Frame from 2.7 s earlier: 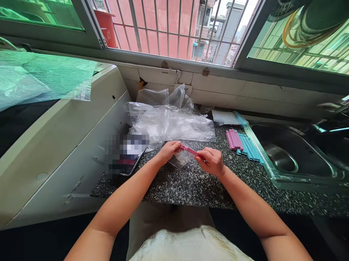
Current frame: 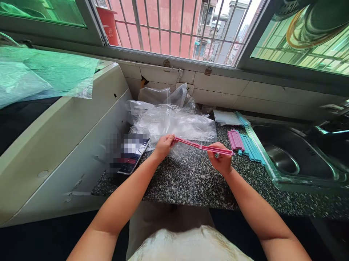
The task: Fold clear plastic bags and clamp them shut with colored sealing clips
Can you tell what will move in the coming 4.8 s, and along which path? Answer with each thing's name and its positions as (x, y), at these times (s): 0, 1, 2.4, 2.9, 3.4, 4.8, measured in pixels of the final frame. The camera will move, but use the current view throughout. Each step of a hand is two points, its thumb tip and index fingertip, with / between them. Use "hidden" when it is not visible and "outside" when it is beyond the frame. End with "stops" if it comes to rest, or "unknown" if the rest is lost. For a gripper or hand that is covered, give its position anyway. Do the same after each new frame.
left hand: (176, 133)/(176, 142) (178, 134)/(176, 144) (182, 143)/(180, 143) stops
right hand: (209, 150)/(208, 149) (204, 151)/(204, 150) (201, 150)/(201, 151) (206, 146)/(207, 147) (202, 150)/(203, 150) (198, 153)/(199, 152)

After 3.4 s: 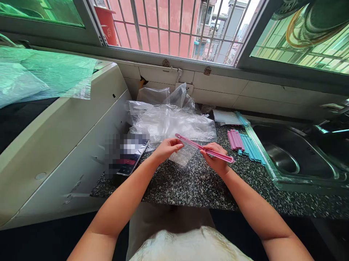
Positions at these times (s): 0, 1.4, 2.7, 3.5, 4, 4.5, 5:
pink sealing clip: (203, 148) (199, 151) (196, 149) (189, 145) (189, 145) (189, 147) (189, 148)
right hand: (202, 150)/(203, 150) (198, 154)/(199, 152) (201, 154)/(203, 151) (200, 152)/(200, 151) (198, 152)/(199, 152) (195, 154)/(198, 155) (194, 155)/(197, 157)

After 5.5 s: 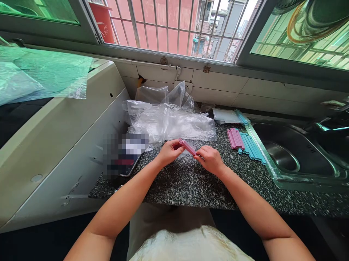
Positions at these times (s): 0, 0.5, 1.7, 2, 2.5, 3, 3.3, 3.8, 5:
pink sealing clip: (188, 147) (188, 147) (190, 151) (190, 152) (190, 152) (190, 153) (190, 154) (189, 154) (188, 150)

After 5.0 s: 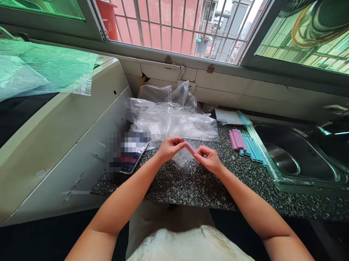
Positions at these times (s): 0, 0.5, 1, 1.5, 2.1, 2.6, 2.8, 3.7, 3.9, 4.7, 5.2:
pink sealing clip: (190, 149) (198, 142) (198, 142) (202, 138) (201, 139) (195, 149) (196, 148) (197, 142) (197, 142) (192, 136) (195, 141)
small clear plastic bag: (184, 156) (192, 150) (192, 150) (196, 147) (196, 148) (192, 156) (194, 158) (195, 152) (195, 152) (192, 146) (194, 151)
left hand: (189, 143)/(185, 146) (188, 147)/(185, 150) (189, 147)/(185, 151) (189, 147)/(185, 151) (188, 148)/(185, 151) (188, 148)/(185, 149) (189, 149)/(185, 151) (186, 143)/(183, 146) (186, 143)/(183, 146) (182, 137)/(179, 141) (183, 141)/(180, 145)
right hand: (193, 154)/(197, 158) (202, 147)/(205, 151) (203, 146)/(206, 151) (207, 144)/(210, 148) (206, 144)/(210, 149) (200, 150)/(204, 154) (202, 147)/(205, 151) (199, 149)/(202, 151) (199, 149)/(201, 151) (199, 149)/(201, 153) (205, 145)/(205, 143)

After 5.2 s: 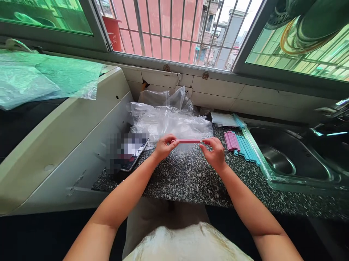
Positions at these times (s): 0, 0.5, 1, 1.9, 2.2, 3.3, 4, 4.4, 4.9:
pink sealing clip: (190, 141) (195, 142) (219, 132) (235, 121) stops
small clear plastic bag: (189, 150) (190, 148) (208, 135) (219, 120) (218, 119) (222, 121) stops
small clear plastic bag: hidden hidden hidden hidden hidden hidden (211, 119) (205, 141) (190, 150)
left hand: (179, 141)/(177, 145) (190, 139)/(187, 141) (218, 124)/(213, 126) (234, 112)/(230, 115) (237, 113)/(234, 115) unknown
right hand: (200, 145)/(200, 143) (202, 145)/(201, 140) (220, 139)/(220, 139) (235, 125)/(236, 121) (238, 126)/(236, 126) (234, 125)/(235, 125) (233, 123)/(232, 122) (211, 137)/(209, 140) (191, 144)/(192, 147)

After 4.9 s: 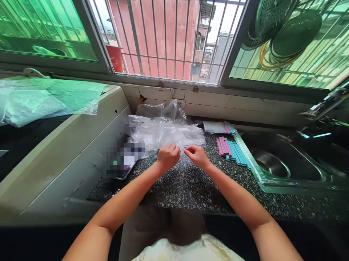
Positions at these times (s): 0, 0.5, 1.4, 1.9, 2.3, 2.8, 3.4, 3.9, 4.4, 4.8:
left hand: (180, 150)/(177, 153) (181, 153)/(179, 154) (173, 145)/(171, 147) (171, 144)/(169, 147) (173, 145)/(171, 148) (173, 145)/(171, 148) (177, 147)/(175, 151) (177, 148)/(174, 151) stops

